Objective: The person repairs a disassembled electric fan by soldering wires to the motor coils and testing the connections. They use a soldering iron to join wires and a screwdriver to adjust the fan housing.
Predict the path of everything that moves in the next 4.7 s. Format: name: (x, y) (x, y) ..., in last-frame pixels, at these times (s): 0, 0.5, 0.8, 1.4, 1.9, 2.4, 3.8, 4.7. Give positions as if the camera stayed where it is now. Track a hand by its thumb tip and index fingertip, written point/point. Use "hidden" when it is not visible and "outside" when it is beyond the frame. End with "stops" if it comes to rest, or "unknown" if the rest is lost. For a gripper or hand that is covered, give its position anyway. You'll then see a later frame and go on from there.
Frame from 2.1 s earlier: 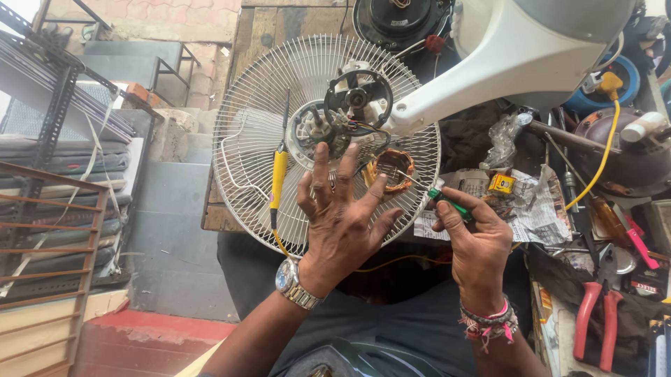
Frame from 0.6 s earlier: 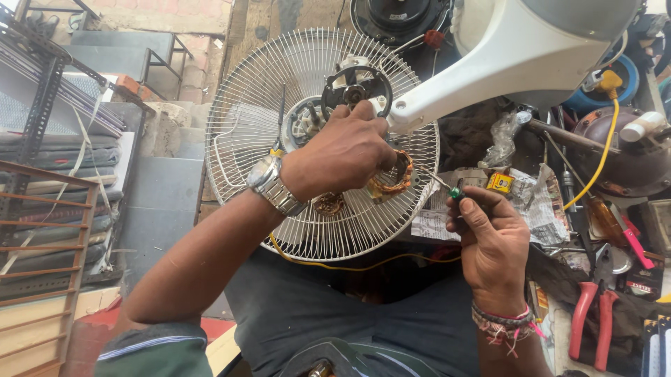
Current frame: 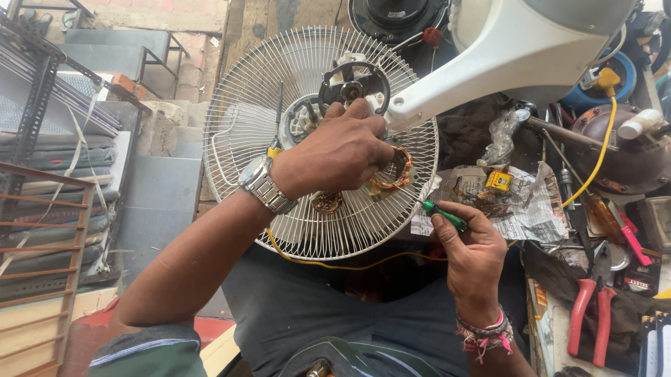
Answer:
green-handled screwdriver: (430, 207) (455, 212) (458, 213) (458, 219) (457, 224) (457, 226) (444, 223) (417, 202)
left hand: (374, 169)/(378, 169) (387, 195)/(383, 183) (385, 186)/(379, 178) (384, 166)/(385, 165) (375, 181)/(374, 180) (390, 188)/(371, 179) (378, 178)/(364, 176) (380, 180)/(373, 177)
right hand: (436, 221)/(441, 205) (460, 225)/(468, 211) (465, 227)/(471, 213) (465, 233)/(470, 219) (467, 238)/(471, 223) (466, 239)/(470, 224) (451, 238)/(455, 221) (423, 215)/(426, 201)

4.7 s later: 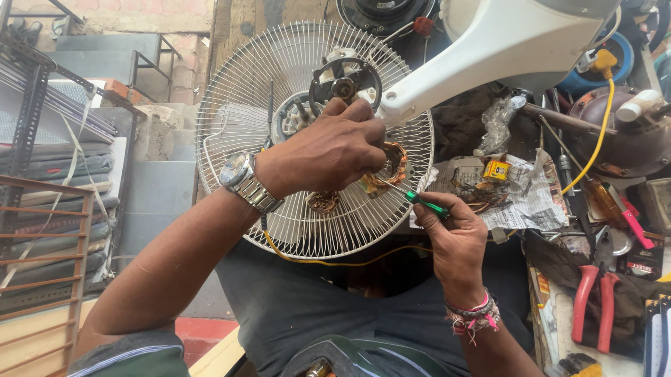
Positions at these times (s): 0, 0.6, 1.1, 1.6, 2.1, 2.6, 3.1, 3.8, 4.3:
green-handled screwdriver: (412, 196) (410, 193) (415, 194) (416, 190) (412, 178) (404, 185) (404, 185) (404, 180) (406, 172)
left hand: (373, 176)/(365, 174) (374, 174)/(367, 174) (374, 174)/(368, 172) (374, 170)/(367, 170) (342, 187)/(356, 175) (341, 178)/(360, 165) (348, 176)/(357, 168) (352, 173)/(355, 168) (342, 182)/(361, 165)
right hand: (419, 209)/(421, 194) (415, 206)/(417, 191) (420, 206)/(421, 191) (422, 203)/(425, 188) (421, 189)/(424, 172) (411, 199)/(413, 183) (411, 201)/(413, 184) (410, 195)/(415, 180) (422, 175)/(415, 165)

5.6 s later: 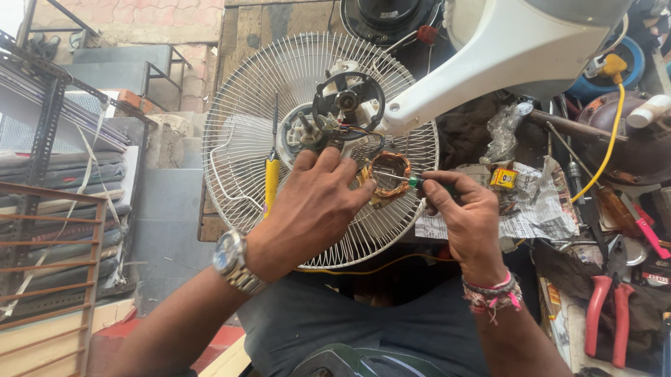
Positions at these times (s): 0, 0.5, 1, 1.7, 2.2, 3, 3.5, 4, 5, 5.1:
green-handled screwdriver: (413, 181) (491, 196) hidden hidden hidden hidden hidden hidden hidden hidden
yellow soldering iron: (273, 171) (273, 171) (277, 174) (358, 273) (514, 248) (472, 204) (471, 206) (474, 206) (467, 207) (465, 205)
left hand: (349, 193)/(369, 180) (256, 204)/(239, 192) (282, 202)/(260, 180) (369, 305)/(335, 275) (407, 325)/(394, 275) (384, 329)/(387, 302) stops
right hand: (428, 185)/(424, 174) (489, 205)/(502, 207) (450, 220)/(459, 204) (384, 302)/(368, 283) (506, 259)/(523, 237) (475, 206)/(481, 189) (473, 206)/(480, 190) (476, 208)/(484, 189) (470, 208)/(476, 190) (470, 208)/(475, 190)

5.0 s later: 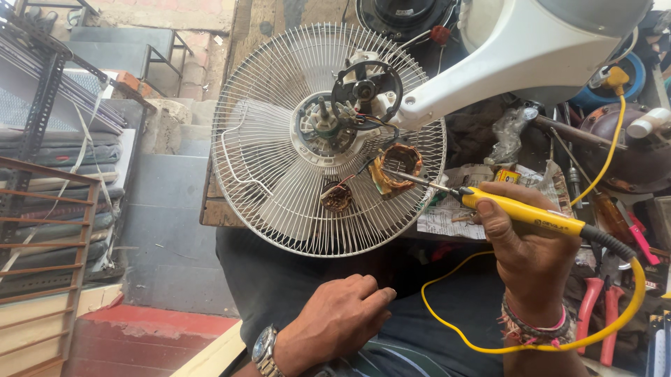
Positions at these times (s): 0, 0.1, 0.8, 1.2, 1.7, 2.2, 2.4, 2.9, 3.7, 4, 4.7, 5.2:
yellow soldering iron: (485, 200) (484, 198) (505, 212) (587, 263) (601, 281) outside (628, 285) (589, 253) stops
left hand: (383, 319)/(390, 295) (384, 319)/(390, 295) (384, 321)/(390, 297) (386, 321)/(392, 299) (387, 326)/(394, 310) (391, 335)/(385, 326) (395, 334)/(394, 324) (394, 336)/(395, 324) stops
right hand: (484, 203)/(490, 186) (484, 203)/(489, 186) (510, 215)/(513, 205) (604, 266)/(601, 263) (628, 279)/(609, 291) outside (630, 289)/(644, 280) (581, 250)/(596, 241) stops

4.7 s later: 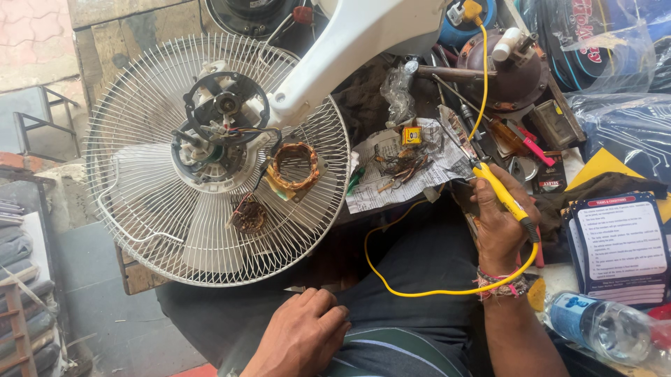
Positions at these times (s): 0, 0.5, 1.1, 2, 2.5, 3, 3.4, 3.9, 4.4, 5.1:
yellow soldering iron: (489, 178) (488, 177) (489, 173) (387, 229) stops
left hand: (345, 332)/(344, 318) (346, 331)/(344, 318) (344, 333)/(336, 325) stops
right hand: (481, 179)/(491, 166) (481, 180)/(491, 167) (486, 178)/(493, 166) (383, 240)/(389, 215) (380, 239)/(385, 216) stops

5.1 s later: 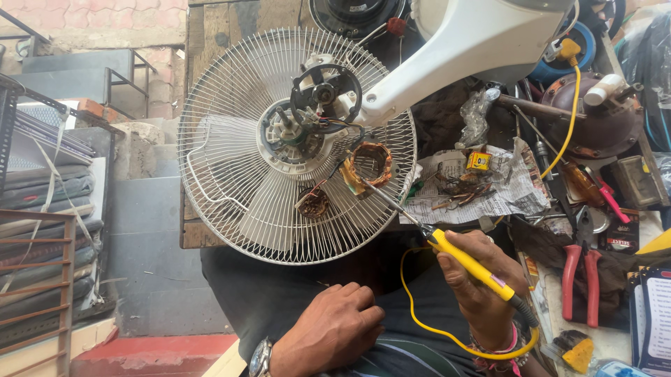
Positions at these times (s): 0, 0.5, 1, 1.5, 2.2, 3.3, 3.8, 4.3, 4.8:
yellow soldering iron: (446, 245) (446, 245) (445, 245) (452, 246) (451, 247) (458, 245) (461, 222) (463, 222) (465, 226)
right hand: (439, 255)/(451, 232) (441, 254)/(450, 233) (440, 255)/(450, 233) (446, 256)/(455, 232) (444, 257)/(455, 234) (456, 251)/(463, 231) (476, 222)/(463, 225) (477, 219)/(463, 223) (480, 229)/(468, 216)

